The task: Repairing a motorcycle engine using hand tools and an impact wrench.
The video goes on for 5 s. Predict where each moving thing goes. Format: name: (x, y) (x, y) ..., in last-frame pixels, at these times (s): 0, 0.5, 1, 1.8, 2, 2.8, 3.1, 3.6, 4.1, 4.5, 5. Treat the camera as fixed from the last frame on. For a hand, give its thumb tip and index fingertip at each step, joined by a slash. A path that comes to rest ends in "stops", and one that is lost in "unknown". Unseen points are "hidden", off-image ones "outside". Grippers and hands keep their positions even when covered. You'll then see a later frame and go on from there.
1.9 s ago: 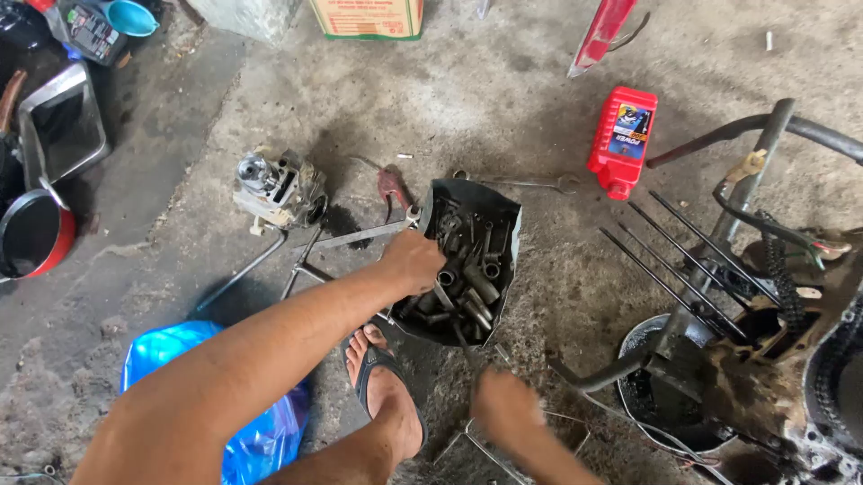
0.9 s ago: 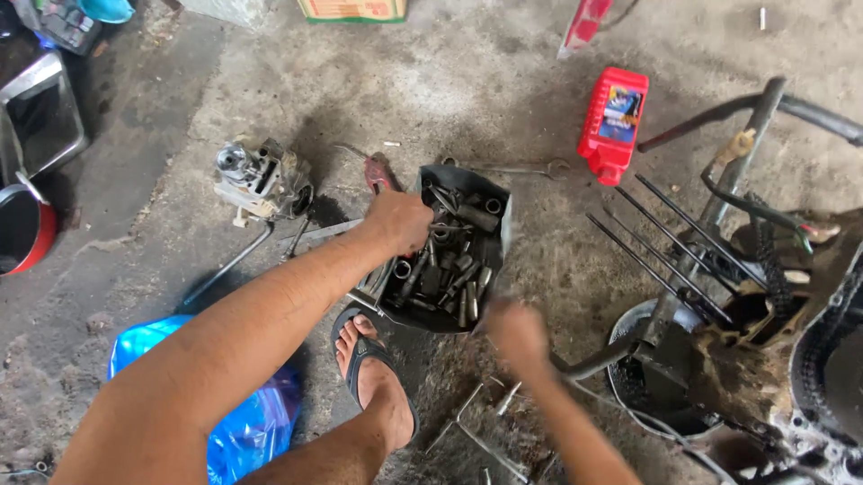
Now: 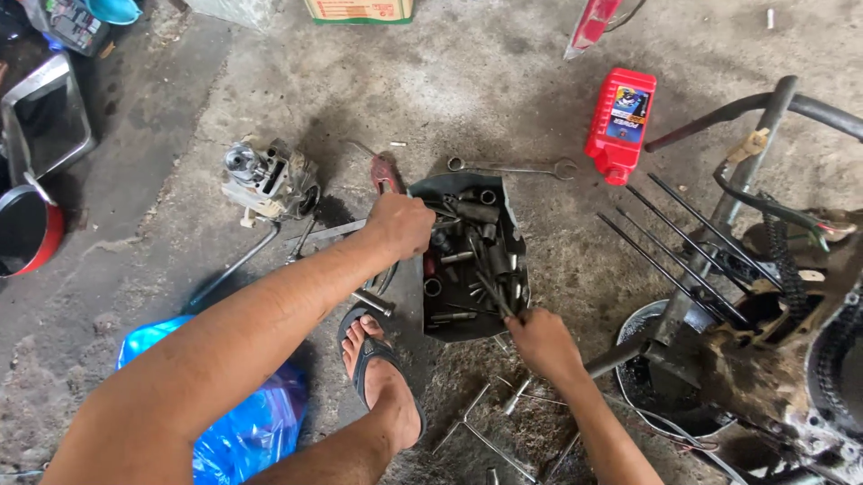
grey plastic tub of sockets and tools: (467, 256) (467, 259) (436, 242) (473, 275) (483, 284) stops
left hand: (412, 243)/(411, 236) (461, 265)/(451, 253) (438, 316)/(448, 296) (593, 479)/(611, 447) (517, 392)/(527, 368) outside outside outside outside outside outside
right hand: (510, 316)/(522, 331) (506, 319)/(514, 295) outside outside outside outside outside outside outside outside outside

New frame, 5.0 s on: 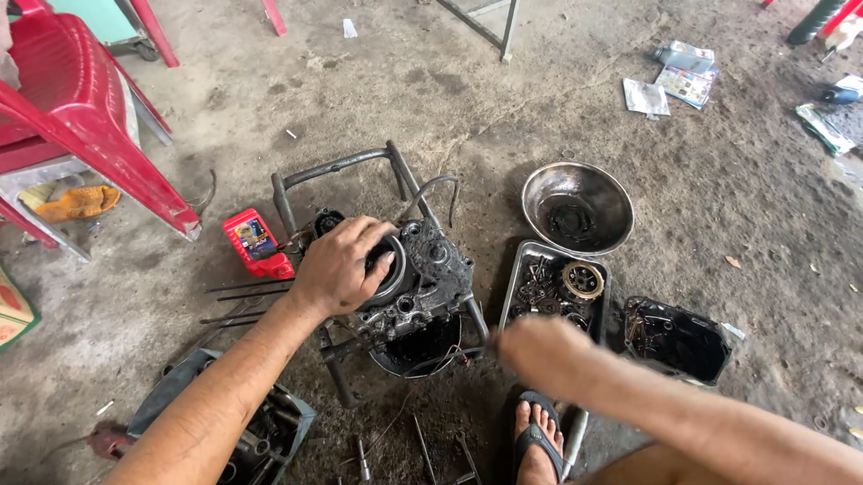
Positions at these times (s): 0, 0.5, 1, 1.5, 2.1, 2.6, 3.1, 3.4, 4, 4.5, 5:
flat metal scraper knife: (488, 344) (478, 295) (469, 297) (468, 294) (467, 292) (479, 303) (475, 309) (486, 295) (481, 318) (490, 256) (472, 236)
right hand: (529, 346)/(512, 345) (497, 308)/(482, 275) (510, 304)/(480, 283) (474, 307)/(479, 310) (498, 320)/(486, 298) (501, 315)/(482, 289) (487, 322)/(483, 302) (502, 313)/(492, 279) (508, 335)/(493, 319) (500, 268)/(494, 249) (501, 259)/(500, 261)

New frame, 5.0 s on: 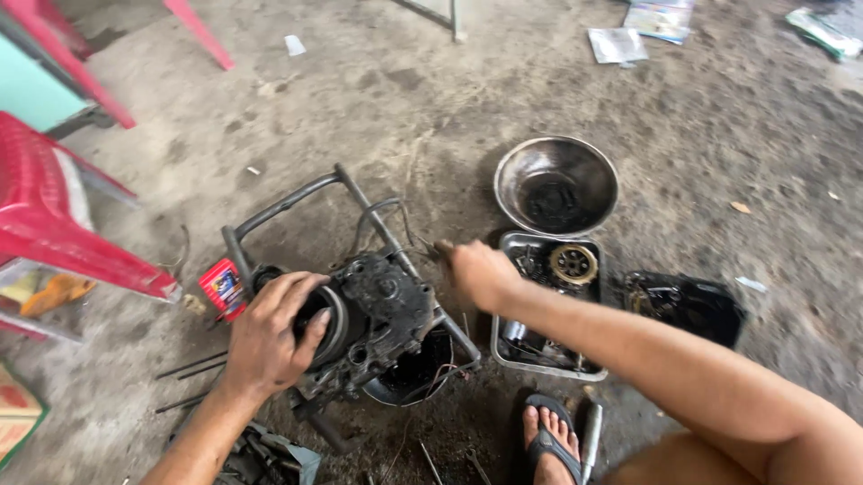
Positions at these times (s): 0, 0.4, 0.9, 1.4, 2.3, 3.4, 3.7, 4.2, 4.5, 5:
flat metal scraper knife: (430, 252) (460, 276) (430, 279) (441, 279) (429, 275) (443, 272) (434, 280) (421, 288) (432, 277) (509, 223)
right hand: (465, 271)/(466, 273) (470, 285)/(460, 266) (481, 313)/(438, 273) (460, 298)/(452, 267) (480, 307)/(444, 264) (445, 281)/(438, 279) (446, 287)/(447, 275) (474, 307)/(426, 283) (485, 283)/(444, 251) (533, 229)/(534, 225)

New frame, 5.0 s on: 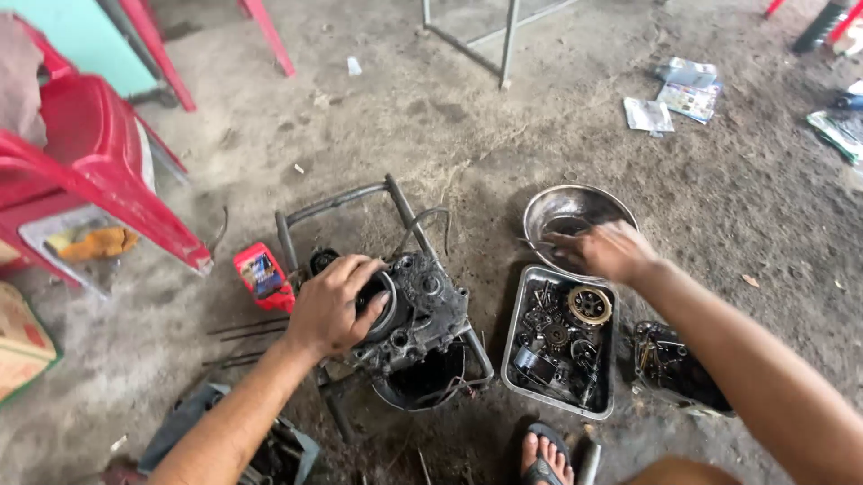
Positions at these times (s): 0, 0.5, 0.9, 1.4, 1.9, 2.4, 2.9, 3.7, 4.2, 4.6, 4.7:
flat metal scraper knife: (542, 244) (478, 285) (455, 279) (474, 278) (539, 256) (494, 246) (460, 252) (457, 291) (448, 217) (441, 246) (440, 251)
left hand: (385, 294)/(376, 261) (384, 291)/(380, 259) (387, 293)/(378, 256) (386, 289)/(378, 258) (386, 289)/(380, 258) (388, 286)/(379, 257) (399, 299)/(382, 277) (402, 291)/(382, 261) stops
right hand: (563, 252)/(564, 249) (497, 299)/(484, 271) (514, 305)/(470, 271) (493, 296)/(491, 274) (568, 273)/(553, 255) (498, 251)/(495, 237) (479, 258)/(466, 246) (463, 307)/(463, 283) (463, 227)/(449, 216) (457, 252)/(439, 234) (467, 260)/(444, 238)

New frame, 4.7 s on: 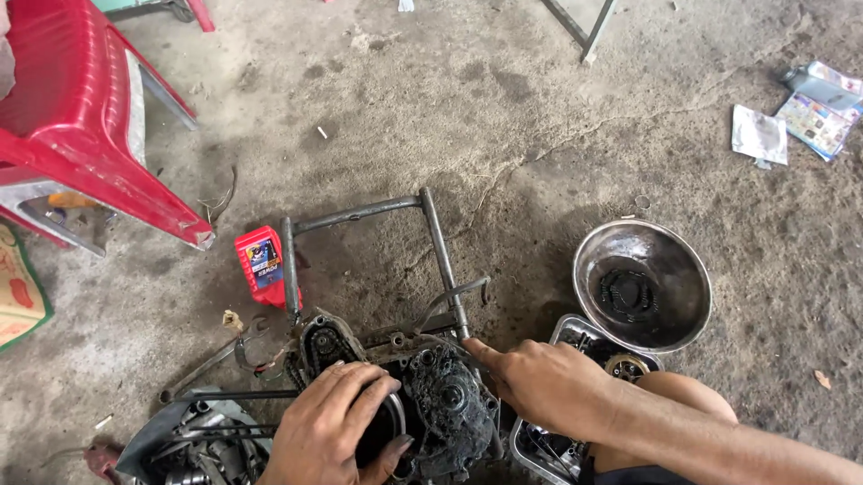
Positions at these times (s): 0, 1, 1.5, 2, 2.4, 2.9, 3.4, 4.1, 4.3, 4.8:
flat metal scraper knife: (467, 358) (476, 366) (466, 376) (476, 361) (476, 365) (487, 366) (478, 364) (464, 366) (460, 359) (458, 359)
right hand: (499, 386)/(473, 336) (490, 385)/(471, 340) (491, 419)/(469, 359) (491, 373)/(475, 340) (498, 392)/(472, 337) (515, 398)/(484, 338) (517, 405)/(488, 341) (495, 425)/(467, 358) (490, 413)/(478, 358) (487, 411)/(469, 345)

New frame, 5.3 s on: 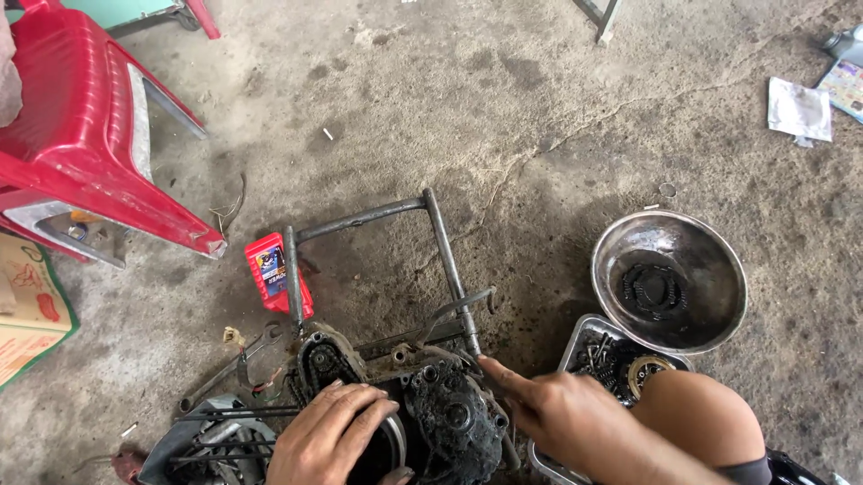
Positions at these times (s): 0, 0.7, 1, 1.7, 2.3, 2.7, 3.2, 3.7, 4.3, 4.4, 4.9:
flat metal scraper knife: (485, 380) (477, 365) (465, 375) (465, 379) (479, 378) (489, 378) (478, 373) (505, 366) (492, 366) stops
left hand: (406, 469)/(386, 399) (393, 442)/(389, 403) (408, 471)/(386, 400) (406, 469)/(387, 398) (400, 466)/(382, 399) (403, 463)/(383, 398) (393, 449)/(379, 401) (379, 435)/(380, 407) (371, 426)/(380, 405) stops
right hand: (515, 416)/(480, 350) (483, 377)/(481, 379) (529, 425)/(469, 362) (515, 434)/(475, 370) (568, 347)/(553, 333) (510, 405)/(473, 349) (509, 397)/(477, 343) (532, 385)/(497, 342) (522, 388)/(479, 336) (523, 391)/(479, 340) (517, 382)/(474, 334)

